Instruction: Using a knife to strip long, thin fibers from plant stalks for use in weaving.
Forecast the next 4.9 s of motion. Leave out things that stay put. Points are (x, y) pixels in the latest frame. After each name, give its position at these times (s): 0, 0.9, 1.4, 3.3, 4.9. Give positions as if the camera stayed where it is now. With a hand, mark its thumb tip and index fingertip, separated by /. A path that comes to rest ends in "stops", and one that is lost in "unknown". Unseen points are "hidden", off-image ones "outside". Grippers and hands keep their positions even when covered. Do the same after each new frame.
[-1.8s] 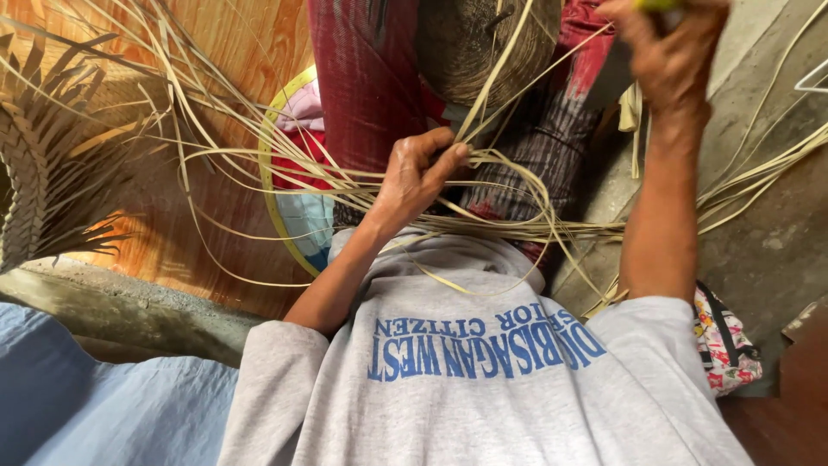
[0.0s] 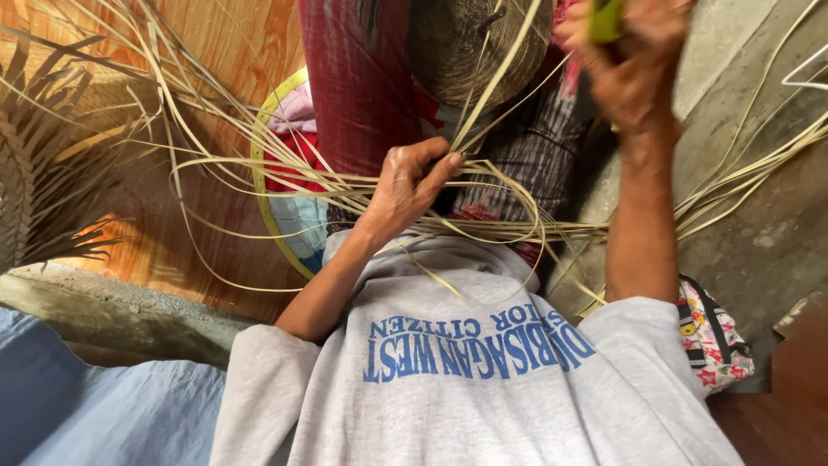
knife with yellow-green handle: (605, 26) (567, 28) hidden (615, 17) (602, 20)
long pale plant strip: (511, 101) (503, 110) hidden (502, 102) (475, 134)
long pale plant strip: (498, 75) (516, 75) (403, 81) stops
left hand: (457, 161)/(441, 182) (476, 162)/(453, 186) (404, 146)/(365, 75) (439, 170)/(425, 193) (398, 199)/(389, 222)
right hand: (555, 29)/(567, 27) (537, 39)/(558, 49) unknown

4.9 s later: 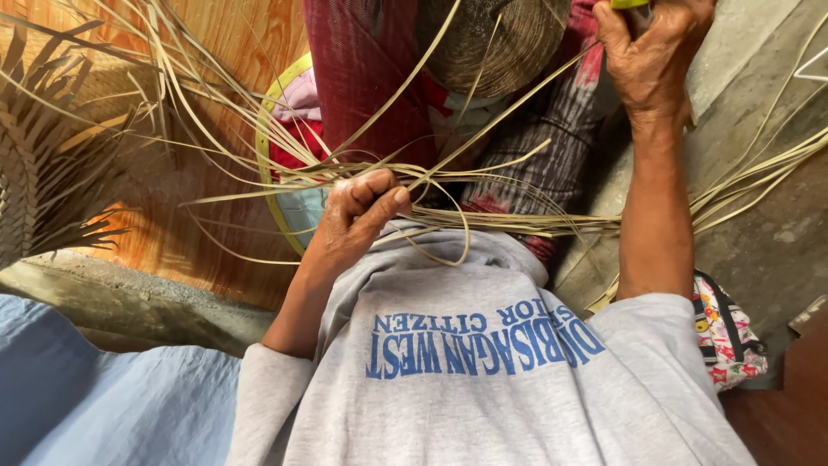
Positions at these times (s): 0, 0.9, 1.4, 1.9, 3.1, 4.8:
knife with yellow-green handle: (629, 8) (516, 74) (553, 70) (594, 65) (610, 15) (574, 55)
long pale plant strip: (489, 127) (493, 119) (507, 115) (493, 115) (453, 85) (482, 115)
left hand: (407, 193)/(397, 217) (486, 140)/(493, 123) (433, 181)/(425, 182) (454, 146)/(448, 156) (338, 131)/(332, 106) (440, 157)/(435, 172)
right hand: (592, 4)/(615, 7) (489, 101)/(525, 96) unknown

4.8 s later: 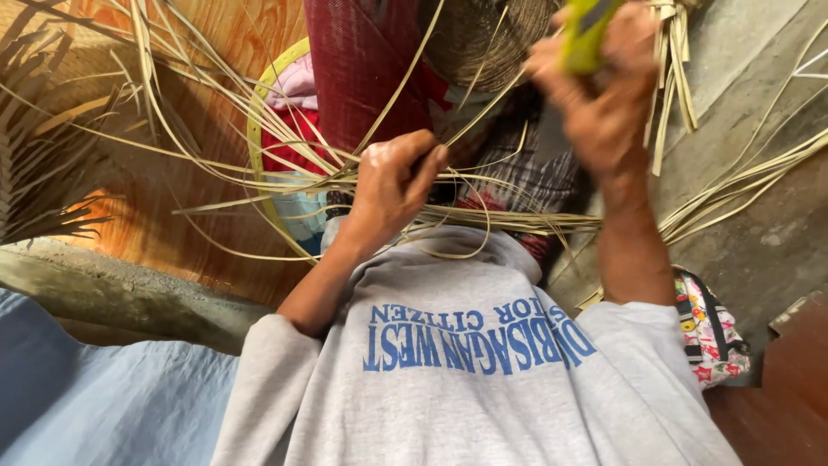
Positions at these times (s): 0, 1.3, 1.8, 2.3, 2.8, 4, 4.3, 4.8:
knife with yellow-green handle: (581, 52) (558, 90) (532, 33) (566, 64) (592, 89) (642, 53) (588, 57) (548, 28)
long pale plant strip: (485, 110) (373, 67) (498, 99) (482, 112) (502, 107) (474, 107) (500, 103) (500, 130)
left hand: (442, 152)/(435, 168) (484, 93)/(482, 49) (480, 118)/(474, 129) (409, 192)/(403, 215) (431, 169)/(389, 88) (436, 195)/(417, 223) (464, 164)/(452, 187) (471, 192)/(441, 221)
right hand: (533, 61)/(583, 39) (538, 5)/(547, 13) (493, 40)/(537, 53) unknown

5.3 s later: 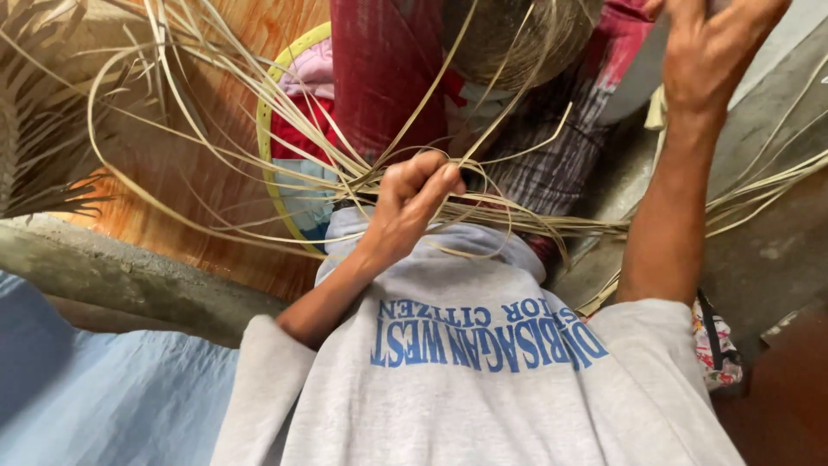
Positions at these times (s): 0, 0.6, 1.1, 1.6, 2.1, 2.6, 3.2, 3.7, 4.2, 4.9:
knife with yellow-green handle: (531, 64) (482, 99) (584, 62) (698, 21) (691, 57) (559, 68) (562, 64) (635, 22) (674, 73) (583, 32)
long pale plant strip: (502, 116) (480, 158) (419, 185) (588, 240) (588, 240) (588, 240) (588, 240) hidden hidden hidden
long pale plant strip: (437, 78) (437, 78) (437, 78) (459, 53) (488, 37) (515, 106) (521, 117) (528, 116) (501, 126) (508, 127)
left hand: (455, 175)/(458, 200) (480, 180)/(481, 178) (480, 244)/(461, 253) (447, 58)/(459, 32) (455, 84)/(453, 76) (499, 115)/(499, 109) (504, 141)/(502, 144) (456, 198)/(456, 202) (425, 184)/(409, 198) (463, 183)/(457, 189)

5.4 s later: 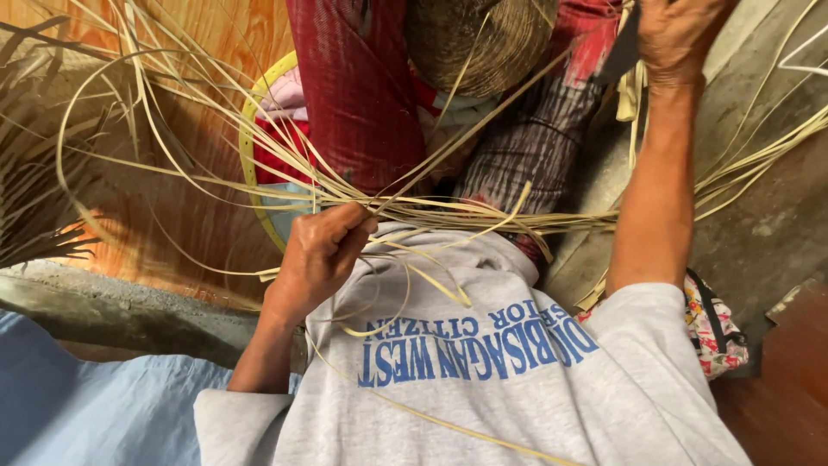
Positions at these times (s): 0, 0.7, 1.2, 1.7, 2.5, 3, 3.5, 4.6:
knife with yellow-green handle: (512, 52) (476, 78) (526, 47) (578, 15) (477, 76) (573, 17) hidden (556, 13)
long pale plant strip: (466, 136) (466, 127) (465, 127) (489, 129) (458, 121) (468, 129) (461, 144) (418, 80)
left hand: (371, 230)/(362, 236) (460, 151)/(458, 147) (361, 221)/(367, 221) (446, 111)/(455, 57) (468, 140)/(463, 147) (421, 186)/(412, 192) (430, 168)/(421, 174) (341, 128)/(305, 75)

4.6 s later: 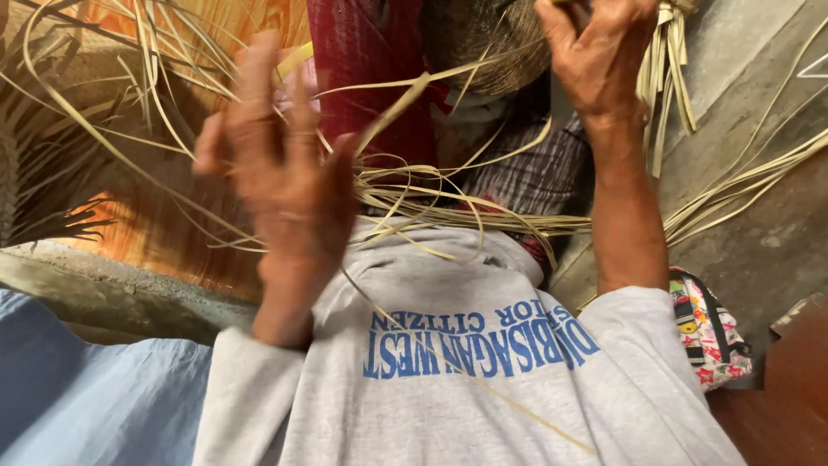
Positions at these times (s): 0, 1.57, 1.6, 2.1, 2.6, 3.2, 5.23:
knife with yellow-green handle: (576, 16) (558, 69) (530, 74) (560, 24) (596, 89) hidden (612, 88)
long pale plant strip: (433, 78) (494, 133) (482, 139) (487, 136) (479, 138) (511, 160) (504, 100)
left hand: (356, 122)/(325, 67) (468, 155)/(462, 179) (473, 152)/(468, 175) (443, 212)/(425, 233) (359, 149)/(289, 87) (459, 368)/(458, 365) (448, 168)/(450, 186)
right hand: (534, 4)/outside (523, 91)/(523, 83) (497, 111)/(498, 108) (534, 25)/(569, 32) outside outside/(600, 23) (629, 8)/outside

